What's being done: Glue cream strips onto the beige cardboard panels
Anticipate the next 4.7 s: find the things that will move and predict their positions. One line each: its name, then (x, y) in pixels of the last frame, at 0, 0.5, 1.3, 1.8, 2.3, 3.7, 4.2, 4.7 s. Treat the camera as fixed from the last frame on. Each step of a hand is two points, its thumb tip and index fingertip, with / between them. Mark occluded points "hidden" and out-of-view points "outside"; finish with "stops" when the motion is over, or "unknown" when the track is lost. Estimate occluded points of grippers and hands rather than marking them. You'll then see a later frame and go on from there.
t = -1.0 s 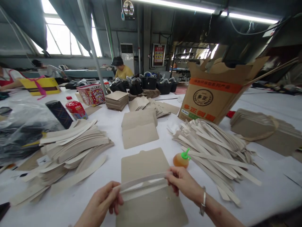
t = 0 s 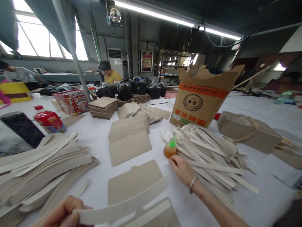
narrow cream strip: (138, 195) (139, 191) (134, 175) (138, 174) (133, 177) (138, 173) (140, 170) (131, 172)
wide cream strip with holes: (75, 194) (75, 194) (75, 194) (75, 194) (75, 194) (75, 194) (75, 194) outside
right hand: (169, 162)/(171, 168) (161, 176)/(164, 183) (156, 162)/(158, 163) (154, 160)/(157, 165) (154, 161)/(157, 163) (154, 162)/(156, 165) (153, 161)/(157, 164) (130, 180)/(126, 176)

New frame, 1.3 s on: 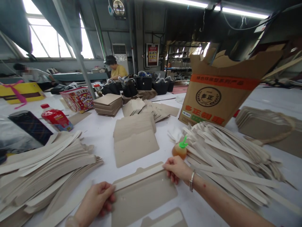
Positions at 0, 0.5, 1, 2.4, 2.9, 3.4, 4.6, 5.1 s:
narrow cream strip: (139, 177) (143, 175) (139, 178) (144, 174) (146, 171) (136, 172) stops
wide cream strip with holes: (68, 207) (68, 207) (68, 207) (68, 207) (68, 207) outside outside outside
left hand: (119, 184)/(113, 194) (116, 183)/(111, 191) (119, 180)/(113, 193) (112, 186)/(111, 191) (106, 192)/(110, 190) (69, 205)/(72, 205) unknown
right hand: (163, 166)/(165, 168) (161, 164)/(164, 169) (161, 164)/(163, 167) (160, 165)/(163, 169) (159, 165)/(164, 167) (132, 190)/(128, 185) outside outside

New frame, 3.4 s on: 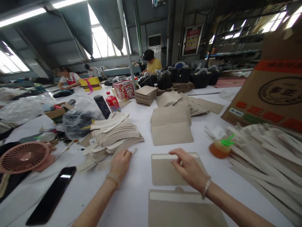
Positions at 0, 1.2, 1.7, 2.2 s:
wide cream strip with holes: (106, 163) (177, 223) (175, 218) (174, 219)
right hand: (174, 160)/(170, 155) (226, 223)/outside (225, 219)/outside (222, 217)/outside

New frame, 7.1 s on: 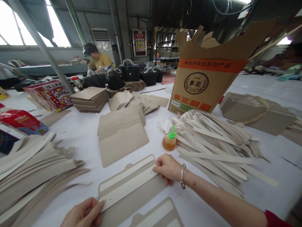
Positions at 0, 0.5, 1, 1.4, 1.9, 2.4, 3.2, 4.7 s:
right hand: (155, 170)/(158, 171) (155, 169)/(158, 170) (154, 168)/(157, 170) (151, 169)/(157, 173) (149, 170)/(157, 174) (147, 170)/(157, 173) (148, 170)/(157, 173) (155, 169)/(157, 171)

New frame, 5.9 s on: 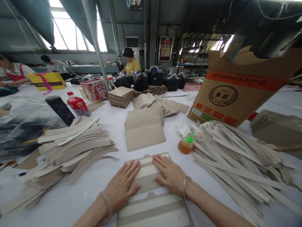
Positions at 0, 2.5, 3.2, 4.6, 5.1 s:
beige cardboard panel: (149, 173) (164, 207) hidden hidden outside
narrow cream strip: (147, 160) (164, 204) hidden hidden (49, 216)
wide cream strip with holes: (148, 171) (171, 213) hidden hidden outside
beige cardboard panel: (145, 137) (145, 137) (160, 168) (157, 173) (158, 194)
beige cardboard panel: hidden hidden (143, 135) (142, 139) (142, 159)
left hand: (139, 185)/(142, 166) (137, 217)/(141, 206) unknown
right hand: (155, 180)/(152, 161) (158, 143)/(163, 138) (180, 170)/(185, 169) (141, 139)/(143, 129) (148, 170)/(150, 156)

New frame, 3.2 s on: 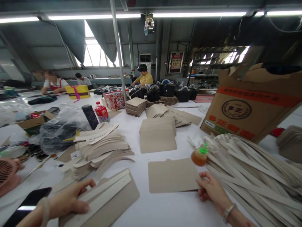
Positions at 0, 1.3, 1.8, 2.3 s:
beige cardboard panel: (174, 175) (171, 179) (173, 199) outside
beige cardboard panel: (158, 142) (156, 145) (157, 163) (159, 173)
right hand: (194, 177)/(199, 178) (155, 145)/(157, 136) (162, 175)/(164, 162) (159, 175)/(158, 161)

